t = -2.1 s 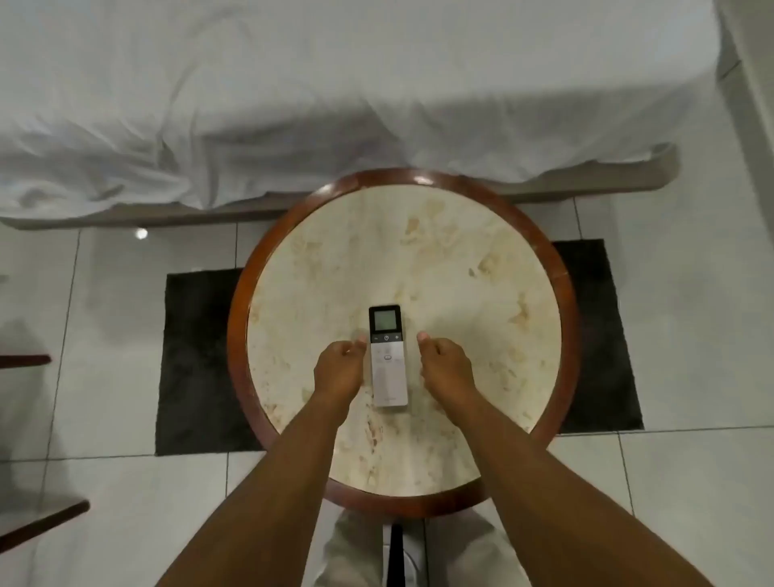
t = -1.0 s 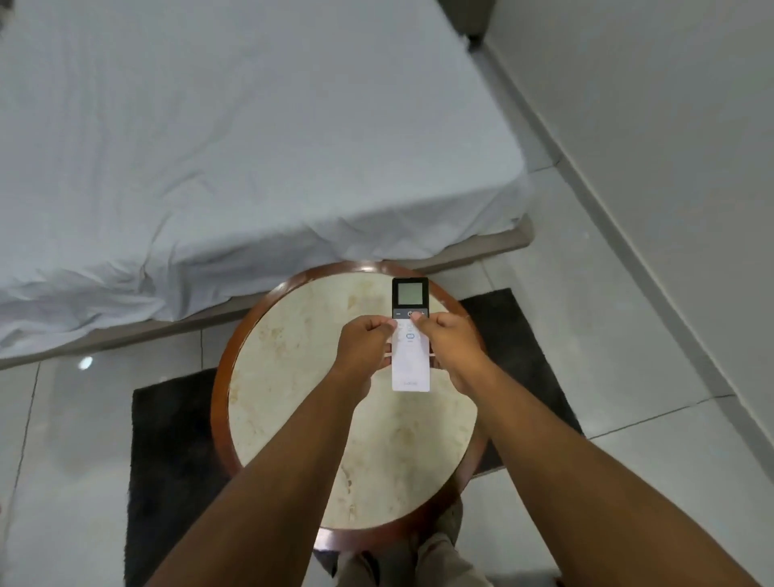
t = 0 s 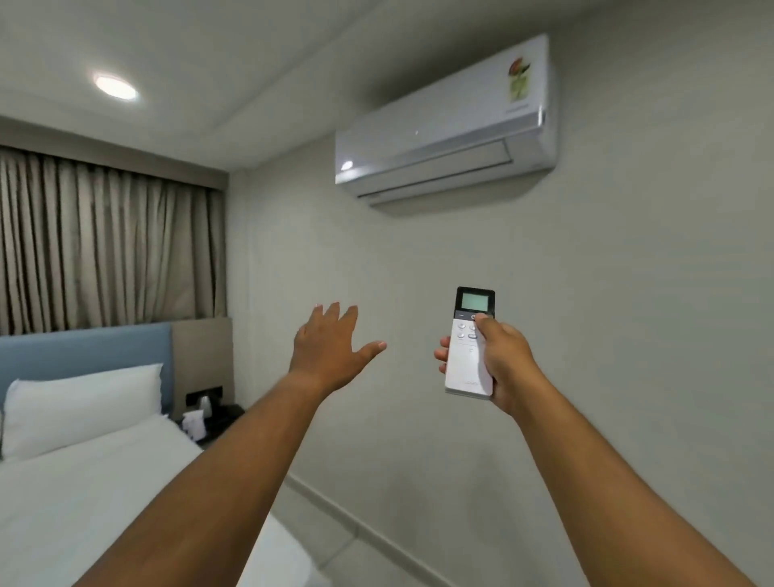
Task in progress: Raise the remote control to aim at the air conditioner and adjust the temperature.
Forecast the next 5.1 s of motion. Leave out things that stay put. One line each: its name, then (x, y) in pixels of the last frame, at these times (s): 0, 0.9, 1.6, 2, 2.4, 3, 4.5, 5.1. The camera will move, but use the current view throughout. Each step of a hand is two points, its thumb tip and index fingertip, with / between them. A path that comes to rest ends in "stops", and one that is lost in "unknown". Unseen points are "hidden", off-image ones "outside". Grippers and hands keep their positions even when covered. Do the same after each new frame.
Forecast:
white and black remote control: (470, 341) (487, 211) (492, 207) (488, 210) (481, 213) (473, 219) (448, 219) (461, 223)
left hand: (383, 334)/(351, 297) (409, 214)/(363, 158) (414, 209)/(358, 143) (407, 209)/(351, 146) (403, 210)/(346, 147) (399, 218)/(350, 154) (365, 213)/(320, 156) (381, 210)/(336, 153)
right hand: (478, 315)/(460, 328) (484, 183)/(474, 200) (491, 192)/(476, 200) (485, 196)/(472, 201) (477, 199)/(467, 204) (470, 204)/(463, 209) (445, 206)/(443, 211) (459, 210)/(453, 214)

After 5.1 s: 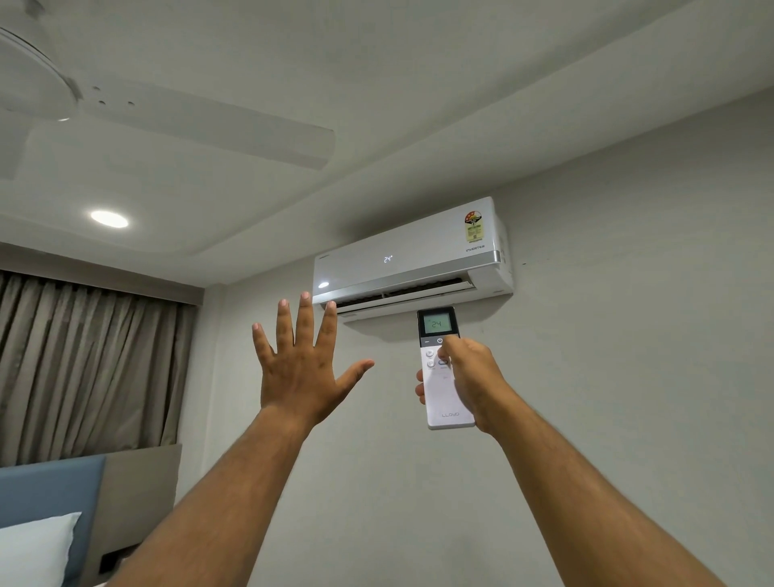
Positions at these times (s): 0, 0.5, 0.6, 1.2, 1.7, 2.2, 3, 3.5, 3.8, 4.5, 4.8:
left hand: (368, 358)/(326, 303) (376, 357)/(333, 300) (376, 357)/(334, 300) (378, 357)/(333, 299) (379, 357)/(333, 299) (380, 356)/(334, 299) (382, 353)/(338, 293) (382, 355)/(338, 294) (382, 356)/(337, 297) stops

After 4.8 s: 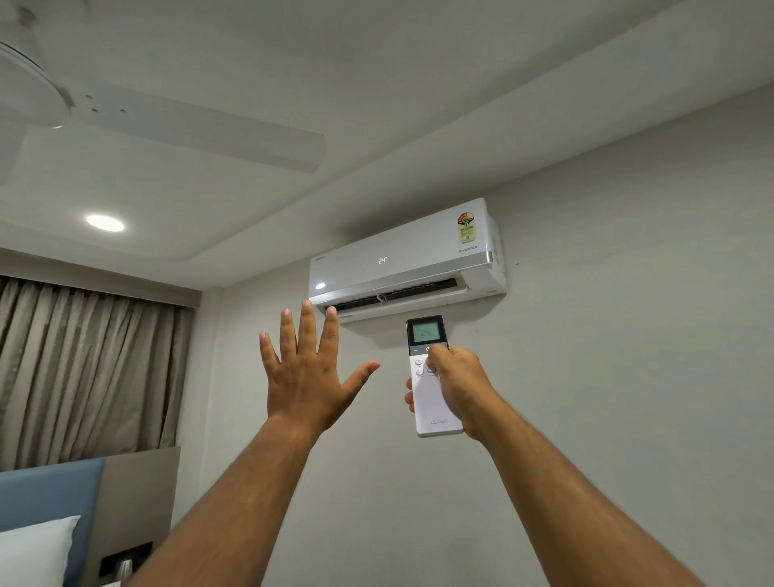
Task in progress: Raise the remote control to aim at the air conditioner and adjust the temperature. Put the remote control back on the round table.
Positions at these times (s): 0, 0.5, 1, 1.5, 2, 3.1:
white and black remote control: (432, 375) (434, 376) (423, 381) (366, 395) (187, 538) hidden
left hand: (372, 361)/(327, 306) (369, 355)/(323, 303) (357, 354)/(313, 316) (316, 365)/(324, 378) (163, 522)/(170, 531) unknown
right hand: (429, 360)/(424, 364) (433, 361)/(428, 364) (424, 366)/(414, 370) (375, 369)/(358, 388) (208, 497)/(177, 520) unknown

